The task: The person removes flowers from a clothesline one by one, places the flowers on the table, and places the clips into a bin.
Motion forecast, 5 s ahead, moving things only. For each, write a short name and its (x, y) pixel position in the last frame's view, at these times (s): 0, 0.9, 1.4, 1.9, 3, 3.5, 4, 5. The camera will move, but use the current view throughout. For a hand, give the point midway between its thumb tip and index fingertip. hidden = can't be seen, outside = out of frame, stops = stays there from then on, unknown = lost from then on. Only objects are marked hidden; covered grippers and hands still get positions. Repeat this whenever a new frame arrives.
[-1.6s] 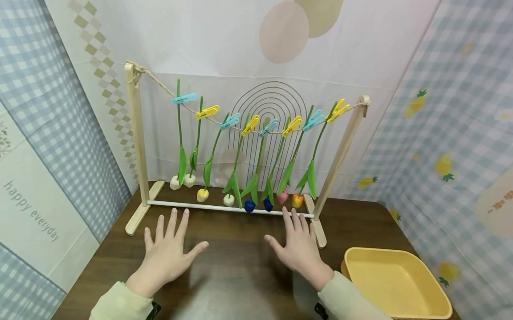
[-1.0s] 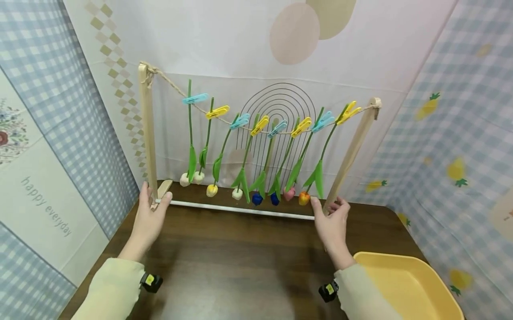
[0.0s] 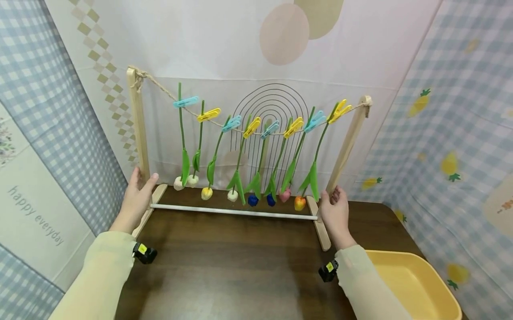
pink tulip: (293, 165) (293, 166) (291, 164) (291, 165) (288, 157) (287, 155) (284, 153) (284, 144)

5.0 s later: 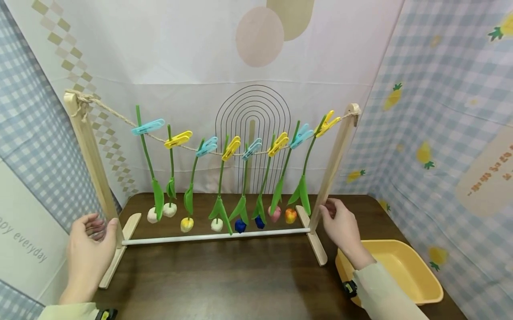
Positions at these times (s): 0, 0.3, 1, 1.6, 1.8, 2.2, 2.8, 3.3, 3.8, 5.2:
orange tulip: (302, 183) (302, 183) (302, 183) (302, 183) (302, 183) (302, 183) (307, 187) (304, 189) (301, 195) (241, 257)
yellow clothespin: (327, 124) (327, 124) (327, 124) (327, 124) (327, 124) (327, 124) (326, 126) (328, 129) (336, 123) (349, 226)
left hand: (109, 217) (130, 223) (243, 228) (302, 199) (308, 187) (314, 166) (313, 166) (311, 171) (308, 180) (252, 258)
right hand: (325, 202) (343, 191) (361, 150) (344, 123) (340, 121) (335, 117) (334, 119) (335, 126) (347, 123) (350, 224)

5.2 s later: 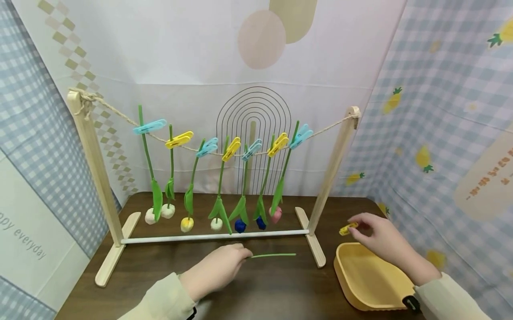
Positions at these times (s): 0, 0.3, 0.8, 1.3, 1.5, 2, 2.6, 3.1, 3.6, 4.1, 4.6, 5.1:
orange tulip: (240, 257) (228, 268) (199, 279) (195, 283) stops
yellow clothespin: (349, 228) (359, 248) (359, 263) (356, 268) (356, 268) (356, 268) (356, 270) stops
left hand: (251, 258) (240, 268) (227, 276) (221, 277) (219, 278) (218, 278) (221, 280) (245, 255) (266, 228) (286, 202) (296, 179) (293, 165)
right hand: (349, 226) (359, 246) (359, 262) (359, 269) (360, 270) (360, 271) (359, 264) (351, 229) (338, 182) (323, 153) (308, 136) (306, 131)

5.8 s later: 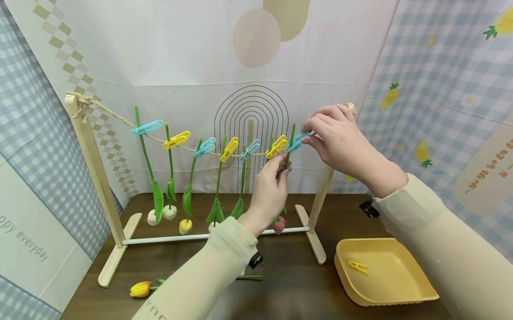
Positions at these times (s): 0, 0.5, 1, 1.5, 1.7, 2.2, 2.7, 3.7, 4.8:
pink tulip: (284, 181) (283, 186) (279, 193) (267, 204) (254, 219) (237, 243) (210, 270) (194, 293) (190, 293)
light blue clothespin: (298, 141) (298, 142) (305, 132) (311, 149) (314, 160) (320, 194) (343, 224) (353, 255) (350, 260)
left hand: (291, 163) (290, 168) (285, 176) (281, 191) (279, 204) (263, 235) (242, 263) (228, 289) (226, 287)
right hand: (305, 138) (309, 141) (316, 137) (318, 152) (320, 163) (325, 197) (345, 225) (353, 257) (351, 263)

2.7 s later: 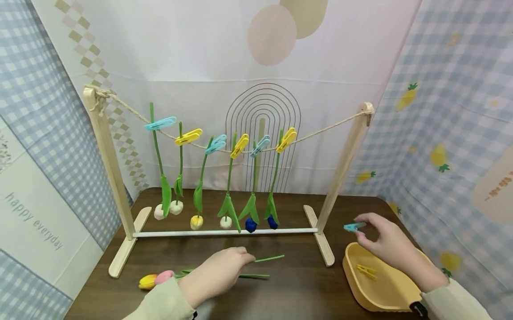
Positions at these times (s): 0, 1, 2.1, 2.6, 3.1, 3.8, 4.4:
pink tulip: (218, 267) (202, 289) (197, 289) (198, 290) stops
light blue clothespin: (354, 227) (364, 260) stops
left hand: (250, 262) (235, 287) (233, 285) (234, 285) (245, 268) (258, 229) (273, 206)
right hand: (356, 228) (363, 261) (361, 267) (362, 264) (357, 245) (336, 195) (313, 163)

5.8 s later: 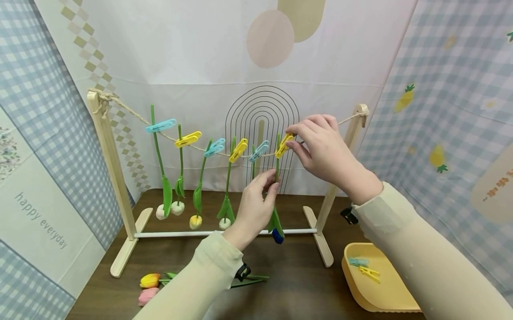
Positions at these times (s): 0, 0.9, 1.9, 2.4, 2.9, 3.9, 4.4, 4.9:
dark blue tulip: (274, 194) (270, 193) (257, 211) (237, 233) (213, 265) (201, 283) stops
yellow clothespin: (285, 146) (283, 148) (300, 158) (312, 189) (337, 222) (362, 265) (363, 270) (364, 271)
left hand: (280, 177) (276, 181) (265, 201) (257, 227) (242, 256) (233, 288) stops
right hand: (289, 140) (292, 146) (305, 160) (315, 191) (340, 224) (362, 267) (360, 272) (359, 275)

